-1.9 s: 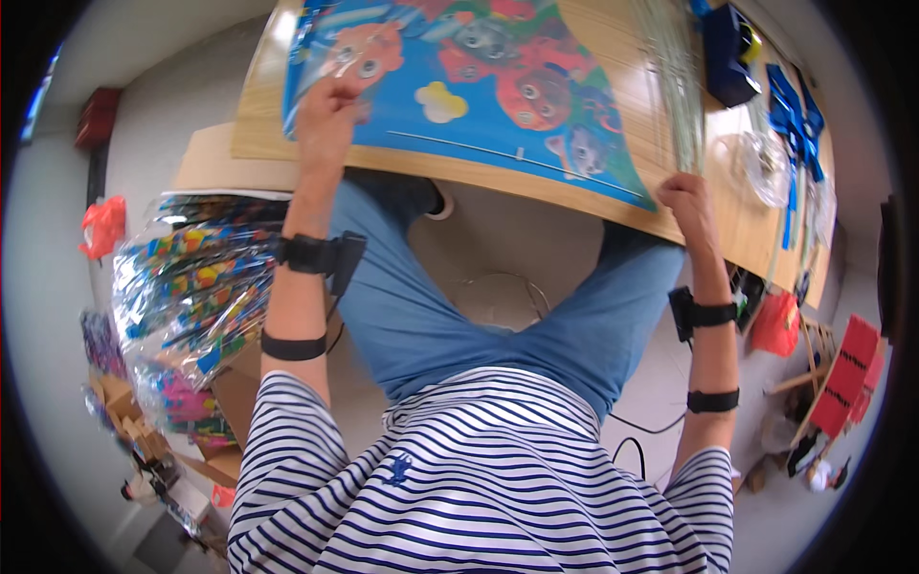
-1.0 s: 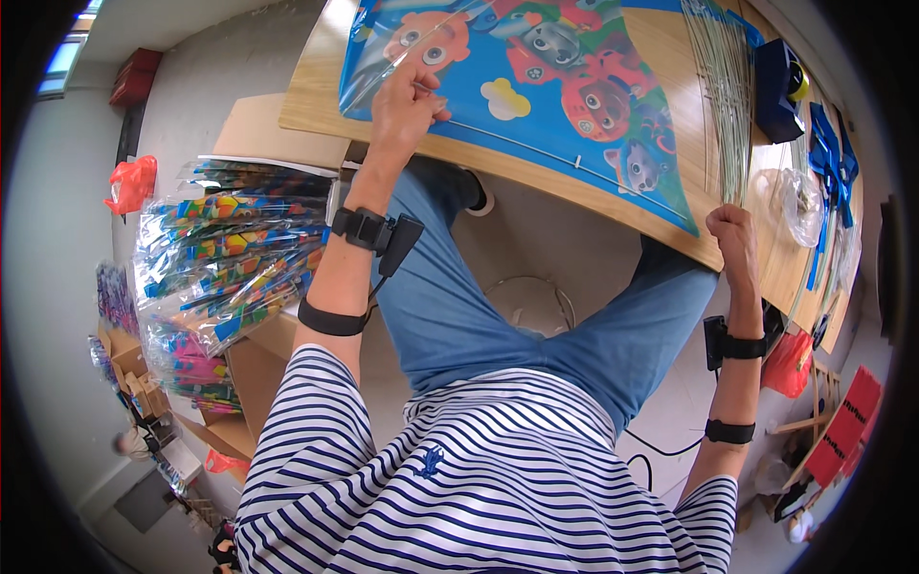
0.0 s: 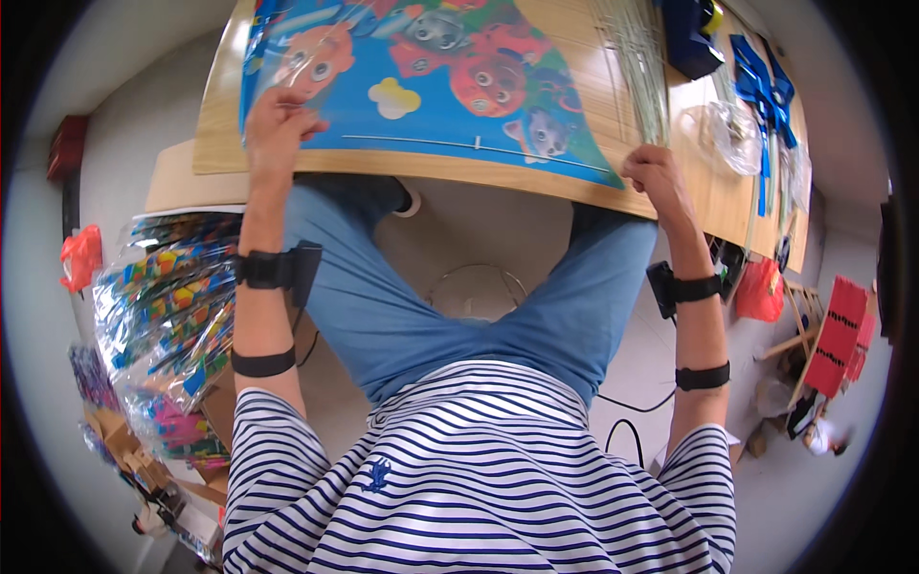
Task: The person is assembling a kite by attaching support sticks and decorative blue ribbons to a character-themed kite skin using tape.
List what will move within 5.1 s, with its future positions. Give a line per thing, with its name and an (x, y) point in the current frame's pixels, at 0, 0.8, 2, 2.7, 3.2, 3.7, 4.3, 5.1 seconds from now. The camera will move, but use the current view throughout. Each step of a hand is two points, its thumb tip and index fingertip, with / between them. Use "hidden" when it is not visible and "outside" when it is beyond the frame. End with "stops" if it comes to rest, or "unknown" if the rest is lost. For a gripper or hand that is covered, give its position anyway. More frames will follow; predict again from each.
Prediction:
long strip of clear tape: (462, 115) (372, 115) (439, 116) (466, 132) (464, 135) (462, 135) (470, 133) (472, 133)
left hand: (315, 114)/(307, 98) (188, 138)/(181, 122) (252, 109)/(245, 93) (317, 110)/(307, 97) (316, 111)/(306, 97) (314, 113)/(305, 98) (333, 118)/(322, 103) (334, 121)/(326, 105)
right hand: (627, 165)/(628, 173) (555, 115)/(558, 127) (620, 148)/(620, 155) (625, 173)/(626, 176) (618, 170)/(623, 172) (617, 169)/(621, 171) (622, 173)/(628, 172) (623, 174)/(628, 173)

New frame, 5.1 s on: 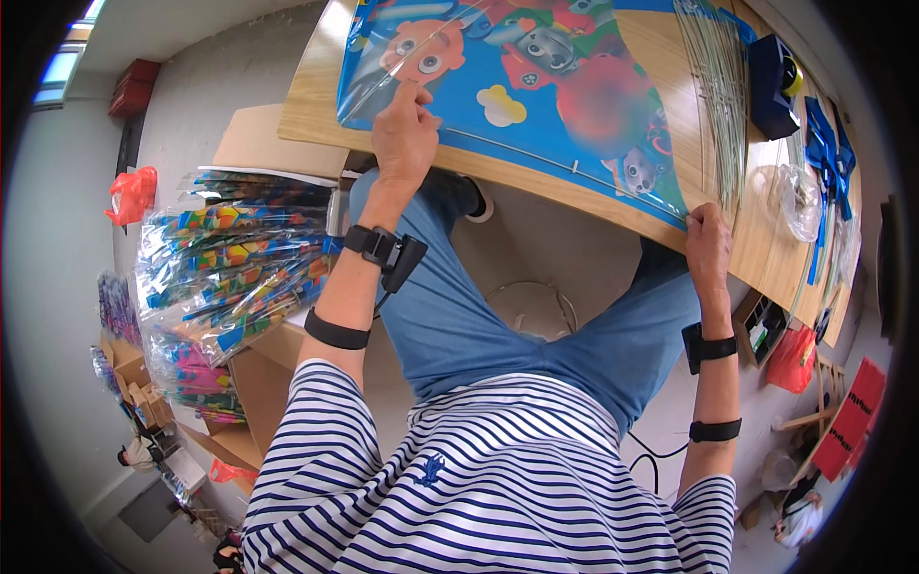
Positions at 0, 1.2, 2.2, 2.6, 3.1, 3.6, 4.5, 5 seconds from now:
long strip of clear tape: (563, 155) (560, 167) (558, 157) (569, 165) hidden hidden (538, 163) (556, 168)
left hand: (429, 116)/(425, 99) (433, 129)/(419, 114) (421, 129)/(411, 119) (441, 133)/(444, 126) (438, 134)/(440, 129) (438, 132)/(439, 127) (410, 122)/(404, 113) (497, 138)/(486, 96)
right hand: (693, 219)/(697, 219) (690, 217)/(696, 218) (678, 192)/(683, 188) (483, 128)/(483, 128) (505, 140)/(502, 137) (497, 136)/(495, 138) (619, 168)/(626, 167) (587, 169)/(584, 168)

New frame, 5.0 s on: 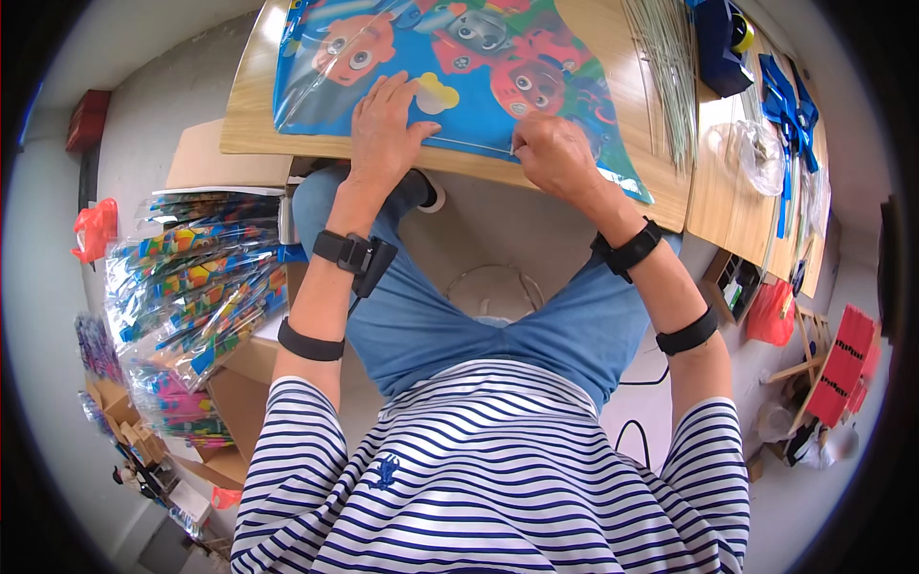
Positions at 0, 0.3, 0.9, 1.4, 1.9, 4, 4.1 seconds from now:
left hand: (433, 125)/(418, 84) (424, 128)/(412, 84) (421, 126)/(408, 85) (489, 165)/(488, 123) (458, 191)/(436, 127) (492, 226)/(507, 161) (492, 226)/(505, 160)
right hand: (527, 144)/(524, 145) (543, 156)/(539, 153) (621, 174)/(617, 175) (592, 193)/(602, 154) (525, 212)/(544, 150) (502, 222)/(514, 169) (504, 221)/(516, 168)

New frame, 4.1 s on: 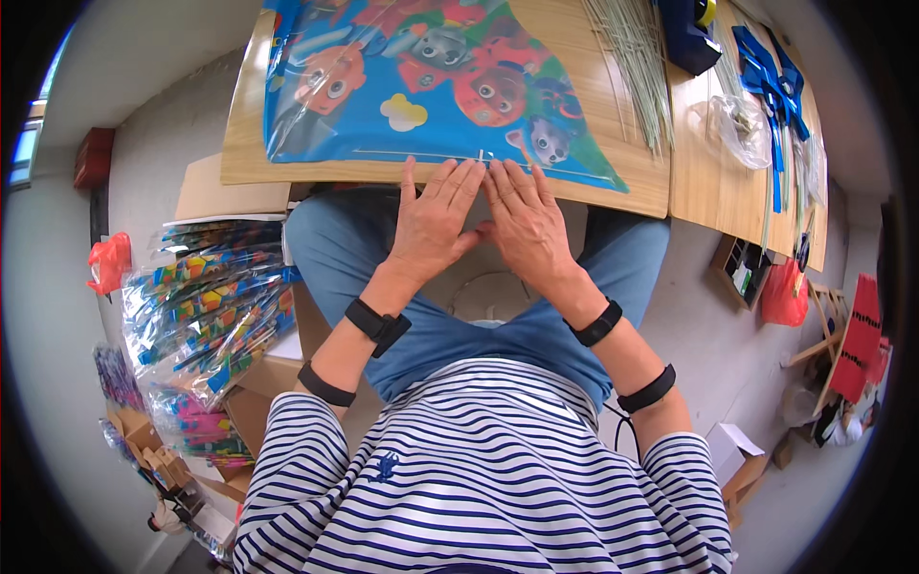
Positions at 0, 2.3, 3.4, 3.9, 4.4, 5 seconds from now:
small piece of clear tape: hidden (706, 58) (511, 128) (481, 152) stops
left hand: (476, 232)/(479, 168) (478, 256)/(467, 198) (503, 253)/(493, 204) (516, 248)/(506, 199) (519, 243)/(506, 196) (519, 236)/(505, 187)
right hand: (487, 227)/(492, 175) (702, 63)/(696, 64) (531, 133)/(536, 131) (507, 146)/(506, 148) (507, 142)/(505, 147) (505, 144)/(506, 139)

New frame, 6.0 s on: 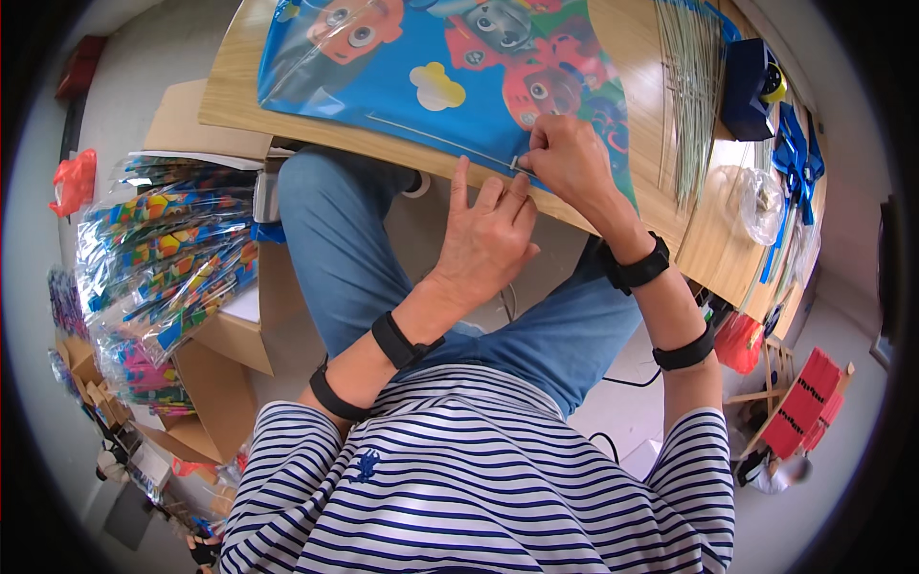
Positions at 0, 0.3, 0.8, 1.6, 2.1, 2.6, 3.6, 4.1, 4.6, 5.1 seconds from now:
small piece of clear tape: hidden hidden hidden (742, 127) (731, 116) (574, 132) (510, 156) stops
left hand: (526, 249)/(528, 203) (528, 244)/(529, 202) (515, 250)/(516, 197) (506, 247)/(509, 198) (508, 253)/(512, 205) (495, 266)/(496, 222) (502, 244)/(502, 206) (503, 239)/(504, 202) (512, 235)/(511, 193) (512, 234)/(511, 192)
right hand: (530, 158)/(543, 153) (537, 134)/(543, 132) (767, 128)/(767, 131) (749, 137)/(738, 136) (734, 130)/(736, 132) (585, 121)/(589, 123) (526, 144)/(522, 145) (523, 143)/(522, 144) (523, 139)/(525, 137) (533, 144)/(548, 130)

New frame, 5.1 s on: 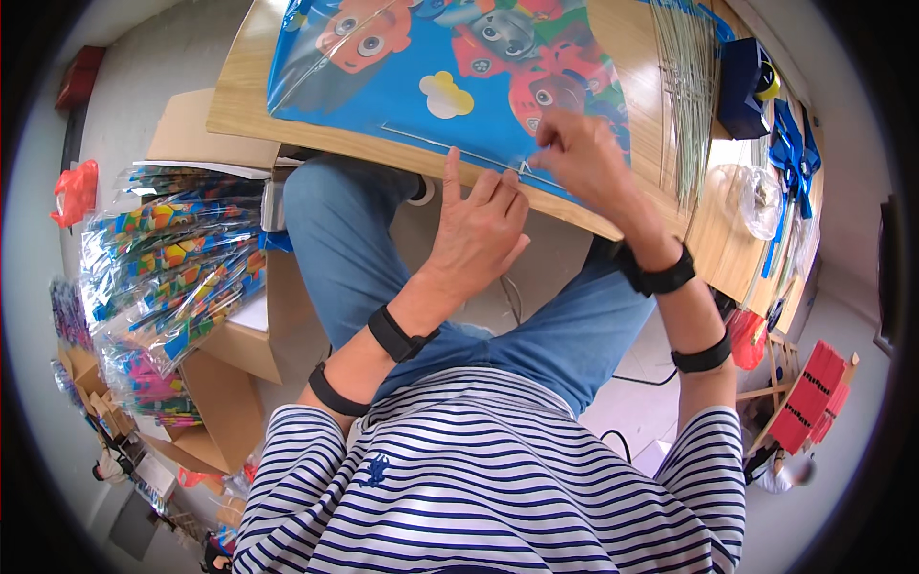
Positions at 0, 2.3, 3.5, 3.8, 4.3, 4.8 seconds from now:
blue cartoon-printed kite skin: (477, 72) outside (445, 29) (452, 52) (458, 38) (472, 3)
blue ribbon: (723, 24) (723, 24) (723, 24) (723, 24) (719, 26) (735, 8)
right hand: (539, 150)/(552, 136) (775, 117)/(772, 97) (648, 89)/(649, 89) (686, 55)/(693, 49) (703, 30)/(699, 33) (741, 73)/(709, 46)

